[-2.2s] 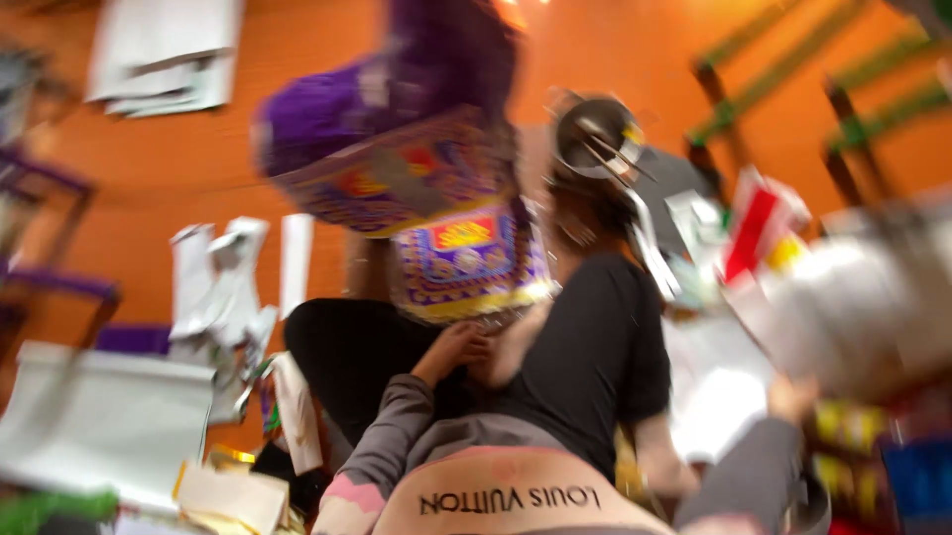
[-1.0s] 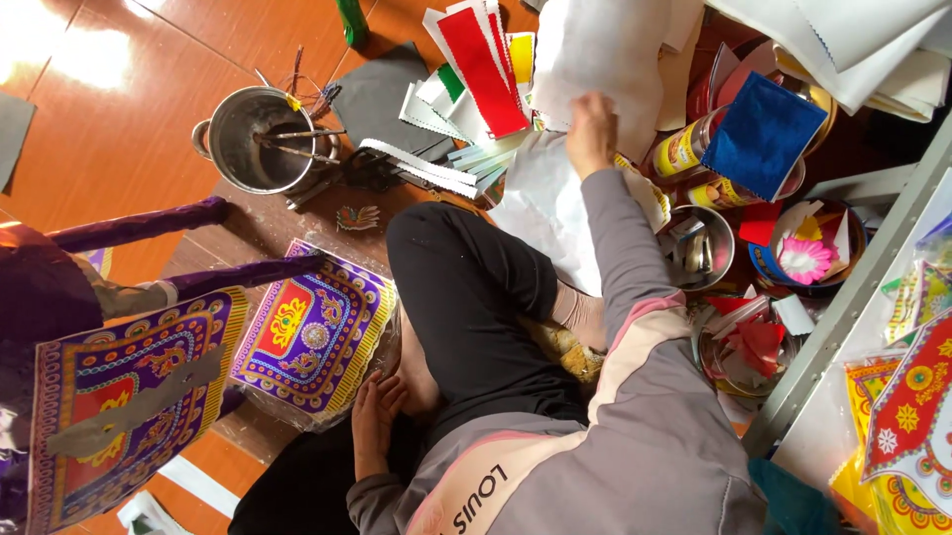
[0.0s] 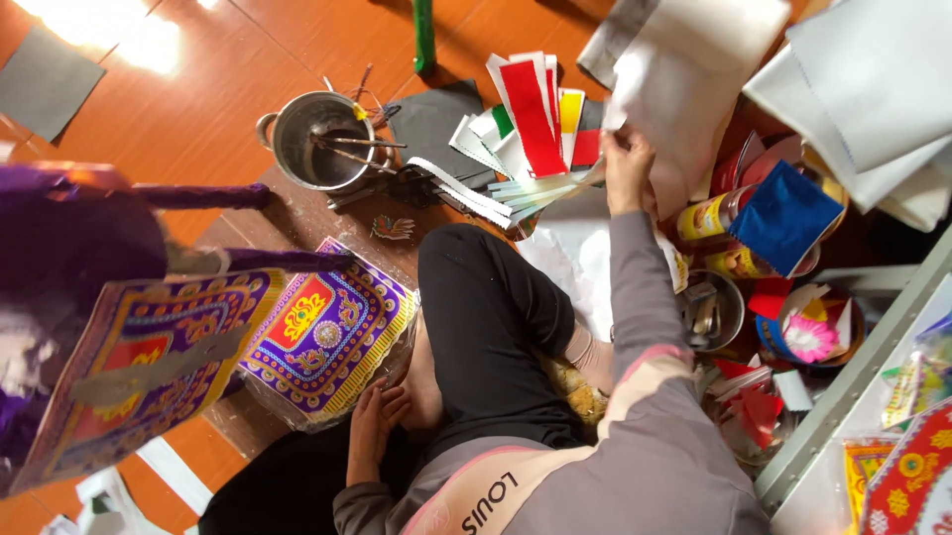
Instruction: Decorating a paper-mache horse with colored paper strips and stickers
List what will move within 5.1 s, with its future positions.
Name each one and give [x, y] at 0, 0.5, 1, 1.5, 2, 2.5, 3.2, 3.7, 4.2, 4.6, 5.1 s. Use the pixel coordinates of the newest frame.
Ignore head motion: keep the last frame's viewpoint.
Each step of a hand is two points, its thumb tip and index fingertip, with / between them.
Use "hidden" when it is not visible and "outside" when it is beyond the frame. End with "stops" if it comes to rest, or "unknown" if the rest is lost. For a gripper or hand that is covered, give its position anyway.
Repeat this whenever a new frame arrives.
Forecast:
red ornate paper saddle decoration with white back: [622, 101] [357, 349] [343, 369] [349, 368] [342, 362] [332, 389] [320, 356] [342, 339] [338, 332] [337, 338] [344, 334]
pair of glue chopsticks: [357, 150] [357, 150] [357, 150] [358, 139] [321, 199] [345, 239] [419, 355] [333, 373] [310, 346] [313, 343] [333, 355]
left hand: [376, 388]/[385, 380] [328, 404]/[313, 370] [348, 393]/[343, 379] [351, 389]/[349, 377] [350, 385]/[341, 372] [355, 400]/[340, 385] [352, 382]/[336, 368] [352, 356]/[343, 351] [349, 354]/[347, 348] [344, 356]/[345, 353] [343, 353]/[351, 347]
right hand: [601, 137]/[601, 140] [366, 302]/[360, 291] [364, 207]/[356, 205] [377, 135]/[385, 133] [361, 219]/[362, 221] [371, 256]/[360, 255] [436, 361]/[416, 353] [380, 376]/[361, 368] [369, 357]/[336, 344] [369, 353]/[337, 340] [396, 358]/[360, 354]

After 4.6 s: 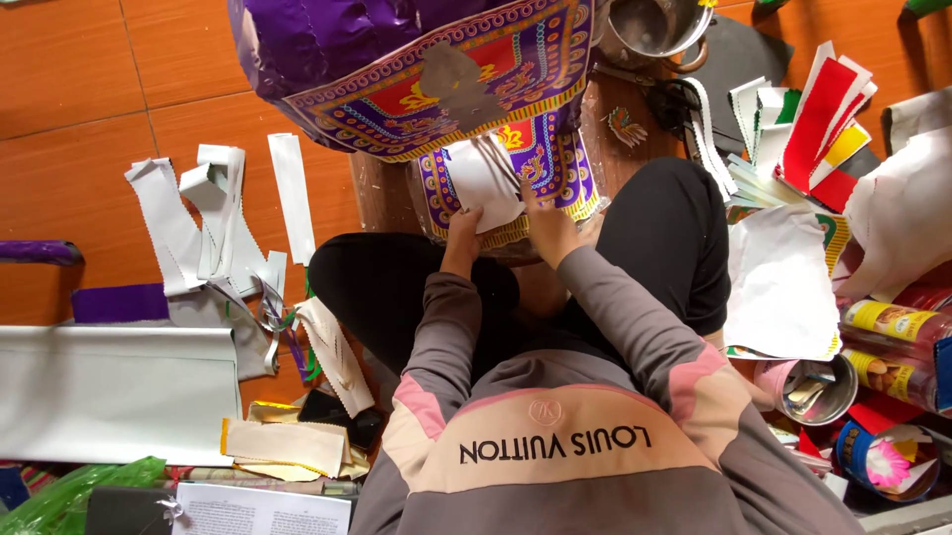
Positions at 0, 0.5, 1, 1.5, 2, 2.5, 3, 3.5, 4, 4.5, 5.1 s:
pair of glue chopsticks: [501, 168] [509, 192] [521, 243] [533, 255] [522, 198] [512, 203] [506, 157] [500, 175] [539, 201] [595, 142] [674, 59]
left hand: [483, 201]/[476, 199] [479, 198]/[482, 198] [462, 190]/[467, 191] [466, 182]/[466, 189] [474, 196]/[476, 200] [473, 197]/[470, 199] [476, 202]/[477, 207] [480, 209]/[475, 212] [479, 207]/[476, 210] [477, 201]/[474, 204] [476, 199]/[476, 201]
right hand: [536, 213]/[520, 181] [555, 235]/[531, 208] [558, 283]/[555, 270] [560, 281]/[552, 262] [555, 241]/[543, 219] [548, 239]/[533, 220] [529, 194]/[518, 165] [527, 210]/[520, 193] [550, 218]/[543, 203] [583, 253]/[578, 234] [701, 117]/[704, 108]

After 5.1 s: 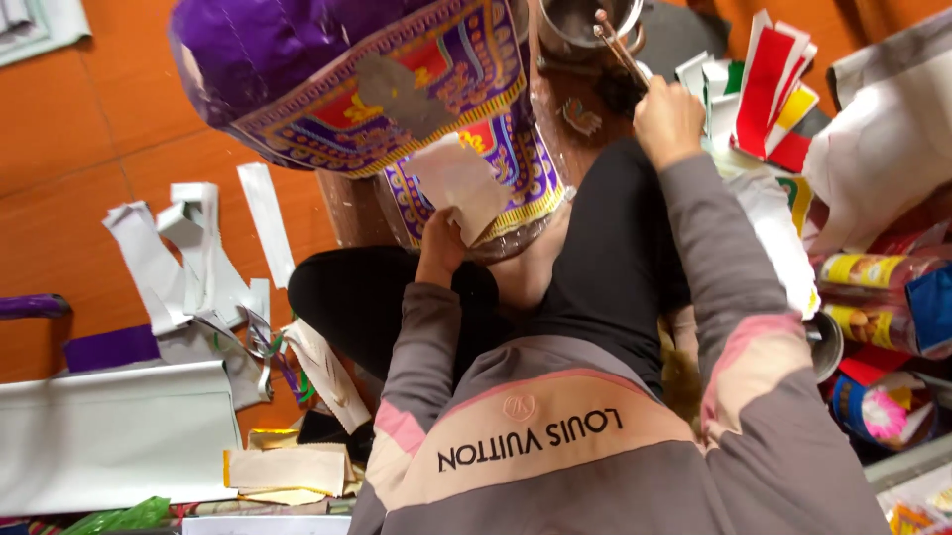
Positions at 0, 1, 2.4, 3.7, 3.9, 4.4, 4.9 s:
red ornate paper saddle decoration with white back: [460, 186] [468, 255] [444, 255] outside [293, 2] outside [290, 19]
pair of glue chopsticks: [622, 52] [614, 24] stops
left hand: [452, 208]/[452, 210] [472, 243]/[445, 223] [461, 244]/[444, 234] outside outside [265, 25]/outside [334, 88]/outside
right hand: [652, 103]/[654, 94] [498, 219]/[494, 221] [467, 200]/[466, 192] outside outside outside outside

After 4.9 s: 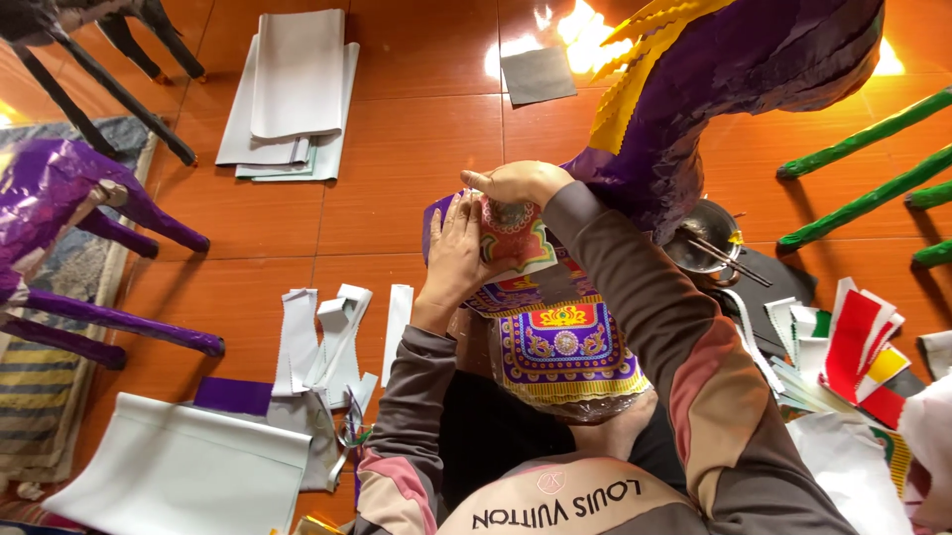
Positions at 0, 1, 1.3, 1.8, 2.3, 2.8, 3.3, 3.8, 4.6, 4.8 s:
left hand: [521, 267]/[478, 199] [496, 284]/[468, 206] [564, 287]/[542, 245] [505, 298]/[483, 272] [485, 305]/[475, 283] [402, 379]/[401, 372] [373, 330]/[371, 327] [361, 312]/[363, 303] [374, 316]/[379, 315] [374, 321]/[377, 326]
right hand: [466, 165]/[480, 183] [563, 285]/[550, 248] [616, 387]/[610, 352] [688, 371]/[676, 360] [707, 355]/[682, 344] [694, 357]/[684, 352] [714, 353]/[700, 349] [728, 357]/[701, 351] [713, 352]/[688, 342] [712, 353]/[686, 343]

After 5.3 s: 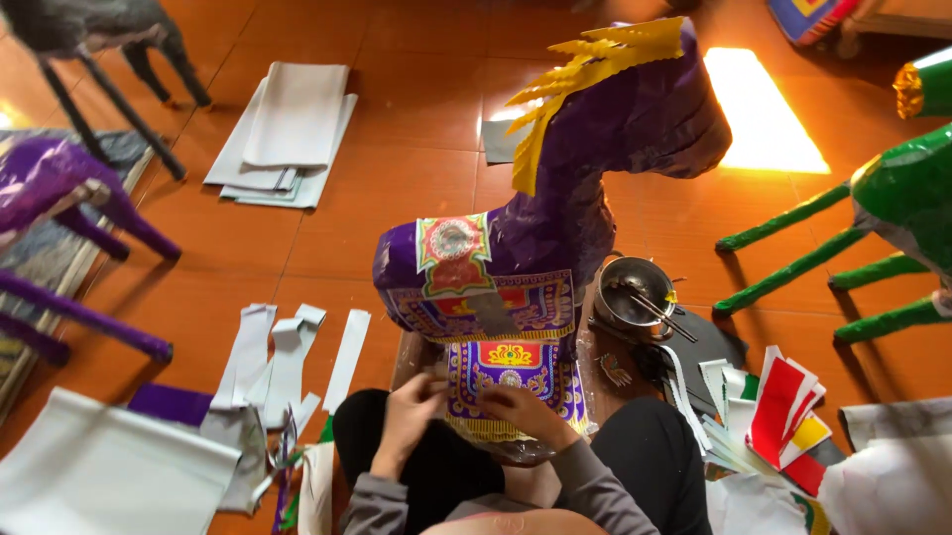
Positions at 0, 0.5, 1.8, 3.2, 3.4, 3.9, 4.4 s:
narrow white fringed paper strip: [451, 389] [529, 385] [646, 201] [629, 230] stops
left hand: [443, 392]/[442, 380] [529, 390]/[522, 375] [617, 153]/[562, 52] [483, 205]/[432, 169] [409, 328]/[390, 310] [395, 391]/[396, 390] [396, 393]/[397, 391]
right hand: [487, 404]/[477, 395] [526, 388]/[525, 376] [655, 128]/[663, 131] [740, 267]/[744, 252] [620, 395]/[619, 396] [613, 385]/[613, 383] [618, 371]/[623, 372]

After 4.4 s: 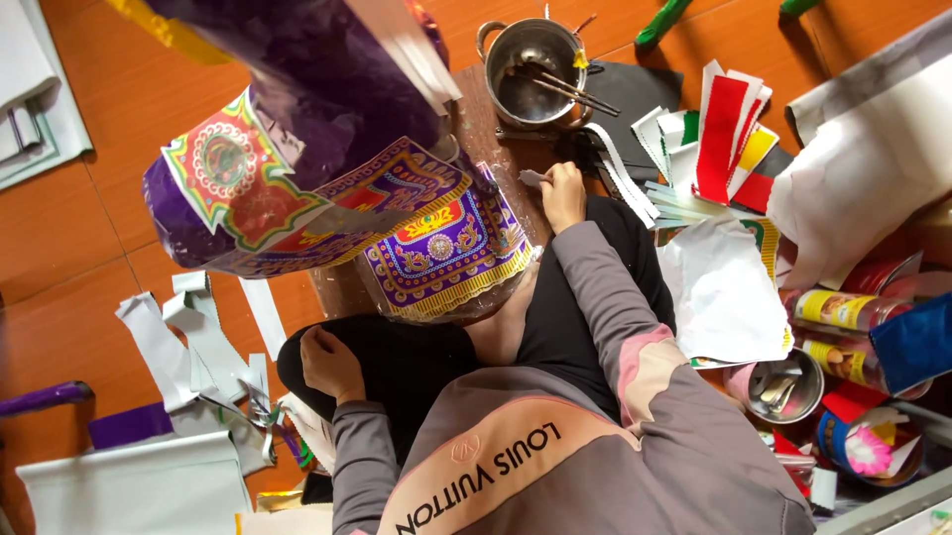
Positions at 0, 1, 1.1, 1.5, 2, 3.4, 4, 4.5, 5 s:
wing-shaped paper sticker: [533, 178] [516, 199] [503, 206] [516, 86] hidden [445, 280] [430, 247] outside outside
left hand: [316, 331]/[316, 328] [323, 328]/[323, 325] [322, 327]/[321, 324] [320, 322]/[320, 321] [323, 321]/[326, 330] [426, 309]/[427, 301] [415, 302]/[408, 293] [328, 119]/outside unknown
right hand: [542, 180]/[548, 179] [520, 208]/[523, 209] [510, 215]/[513, 215] [522, 93]/[514, 78] [499, 103]/[494, 97] [444, 312]/[436, 274] [430, 297]/[430, 289] outside outside

